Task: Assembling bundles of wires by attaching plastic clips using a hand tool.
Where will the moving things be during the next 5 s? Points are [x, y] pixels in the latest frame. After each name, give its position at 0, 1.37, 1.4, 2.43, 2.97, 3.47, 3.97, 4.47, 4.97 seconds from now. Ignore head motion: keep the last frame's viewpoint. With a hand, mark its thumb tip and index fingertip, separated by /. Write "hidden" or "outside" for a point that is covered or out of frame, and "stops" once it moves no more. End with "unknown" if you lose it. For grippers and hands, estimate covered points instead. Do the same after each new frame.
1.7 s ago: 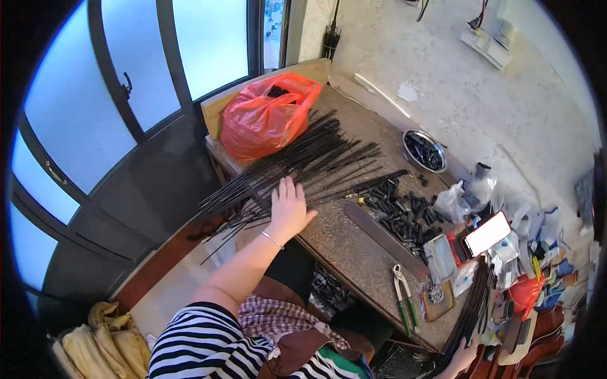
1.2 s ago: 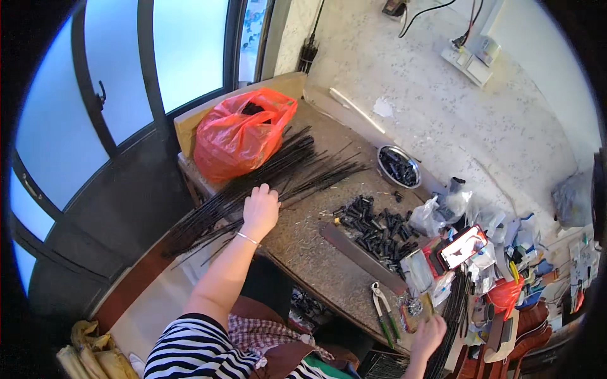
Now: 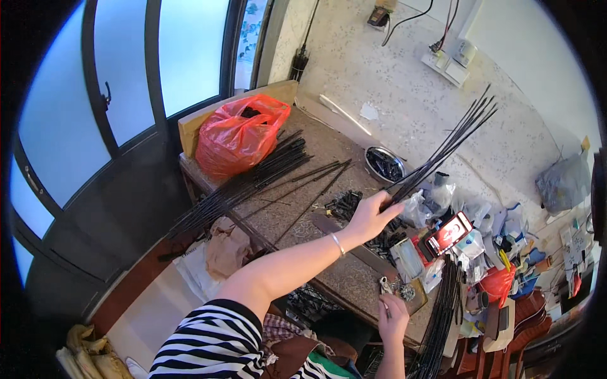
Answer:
bundle of black umbrella ribs: [403, 189] [486, 217] [490, 220] [454, 213] [408, 230] [468, 233] [399, 223] [422, 222] [400, 222]
single black umbrella rib: [308, 208] [308, 208] [308, 208] [308, 208] [308, 208] [308, 208] [308, 208] [333, 185] [421, 215]
small clear plastic bag: [415, 210] [422, 195] [427, 199] [411, 203] stops
left hand: [410, 213]/[400, 215] [431, 185]/[430, 183] [437, 187]/[436, 185] [464, 236]/[464, 234] [416, 239]/[419, 244] [401, 209]/[404, 210] [393, 236]/[386, 241] [316, 208]/[312, 208] [403, 222]/[404, 226]
right hand: [386, 313]/[390, 305] [469, 256]/[466, 249] [468, 259]/[466, 254] [411, 275]/[422, 266] [394, 288]/[388, 287] [453, 265]/[449, 264] [385, 278]/[386, 270] [412, 275]/[407, 270] [389, 250]/[390, 247]

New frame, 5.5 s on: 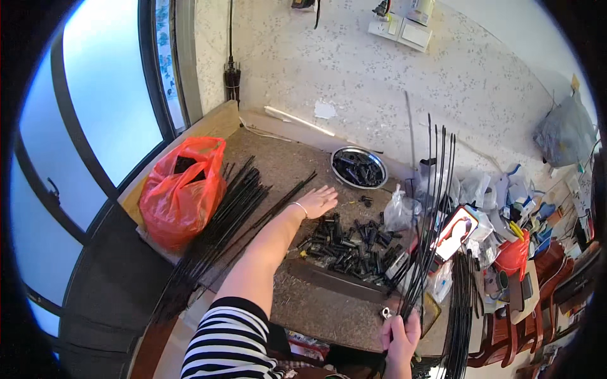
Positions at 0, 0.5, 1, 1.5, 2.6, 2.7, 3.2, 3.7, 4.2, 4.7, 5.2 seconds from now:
bundle of black umbrella ribs: [425, 256] [421, 264] [413, 349] [406, 358] [359, 337] [355, 330] [356, 332] [369, 355] [371, 348] [372, 364] [365, 378]
thin silver wire: hidden hidden hidden hidden hidden hidden hidden hidden hidden [400, 370] outside
left hand: [343, 211]/[343, 201] [287, 279]/[299, 259] outside/[323, 370] [426, 375]/[435, 361] [349, 366]/[368, 335] [342, 374]/[371, 365] [358, 368]/[374, 355] outside/[390, 372] [397, 366]/[406, 356] outside/[402, 373] outside
right hand: [403, 324]/[404, 315] [405, 317]/[403, 307] outside/[400, 370] outside [422, 339]/[382, 342] [406, 318]/[386, 317] outside/[360, 369] outside/[376, 374] [425, 297]/[427, 295] outside/[414, 377] outside

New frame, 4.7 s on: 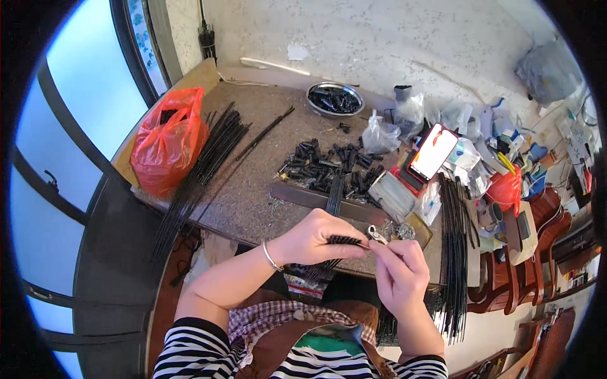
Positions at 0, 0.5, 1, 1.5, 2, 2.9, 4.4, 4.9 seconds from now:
bundle of black umbrella ribs: [332, 237] [325, 253] [321, 256] [313, 261] [306, 261] [309, 259] [324, 237] [325, 238]
thin silver wire: [366, 246] [371, 266] [364, 272] [355, 279] [349, 286] [352, 280] hidden hidden
left hand: [366, 262]/[370, 252] [365, 284]/[370, 273] [359, 288]/[364, 278] [355, 295]/[361, 281] [345, 309]/[363, 286] [356, 309]/[368, 282] [326, 260]/[340, 232] unknown
right hand: [387, 266]/[383, 254] [394, 290]/[391, 277] [387, 291]/[382, 285] [384, 292]/[374, 285] [372, 305]/[364, 296] [365, 289]/[358, 275] [354, 209]/[350, 203] [353, 204]/[352, 198]

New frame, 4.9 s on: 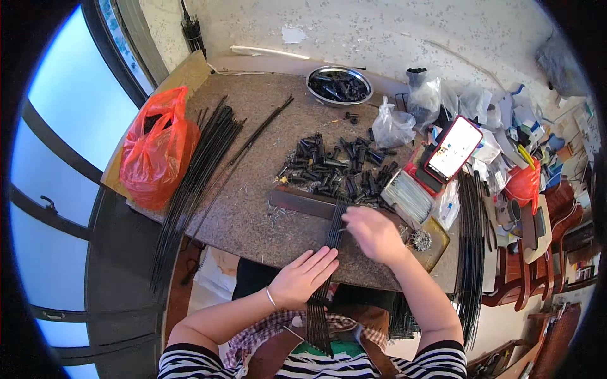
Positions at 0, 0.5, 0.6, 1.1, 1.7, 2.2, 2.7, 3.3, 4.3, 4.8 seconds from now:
bundle of black umbrella ribs: [327, 277] [328, 279] [331, 279] [329, 280] [329, 273] [327, 277] [322, 280] [323, 281] [325, 290] [326, 281]
thin silver wire: hidden [299, 346] [300, 347] [295, 355] [298, 352] [300, 349] [295, 357] [290, 366] [287, 356] [288, 353]
thin silver wire: hidden hidden hidden hidden [351, 204] [342, 206] [342, 206] [337, 202] [343, 212] [343, 212]
right hand: [361, 240]/[360, 233] [366, 250]/[363, 240] [365, 249]/[361, 240] [361, 243]/[358, 236] [381, 220]/[376, 216] [374, 225]/[370, 220] [384, 226]/[376, 221] [378, 218]/[372, 215] [414, 213]/[415, 209] [382, 223]/[378, 220]

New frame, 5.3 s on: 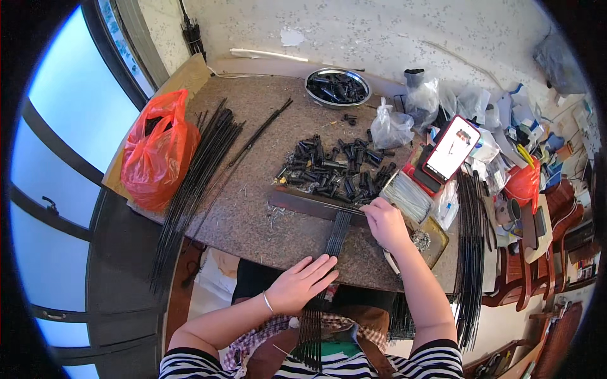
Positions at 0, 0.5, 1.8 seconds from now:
bundle of black umbrella ribs: [321, 282] [317, 287] [267, 371]
left hand: [317, 303]/[341, 283] [309, 307]/[335, 286] [273, 369]/[292, 368]
right hand: [374, 224]/[371, 220] [378, 232]/[378, 227] outside/[293, 362]

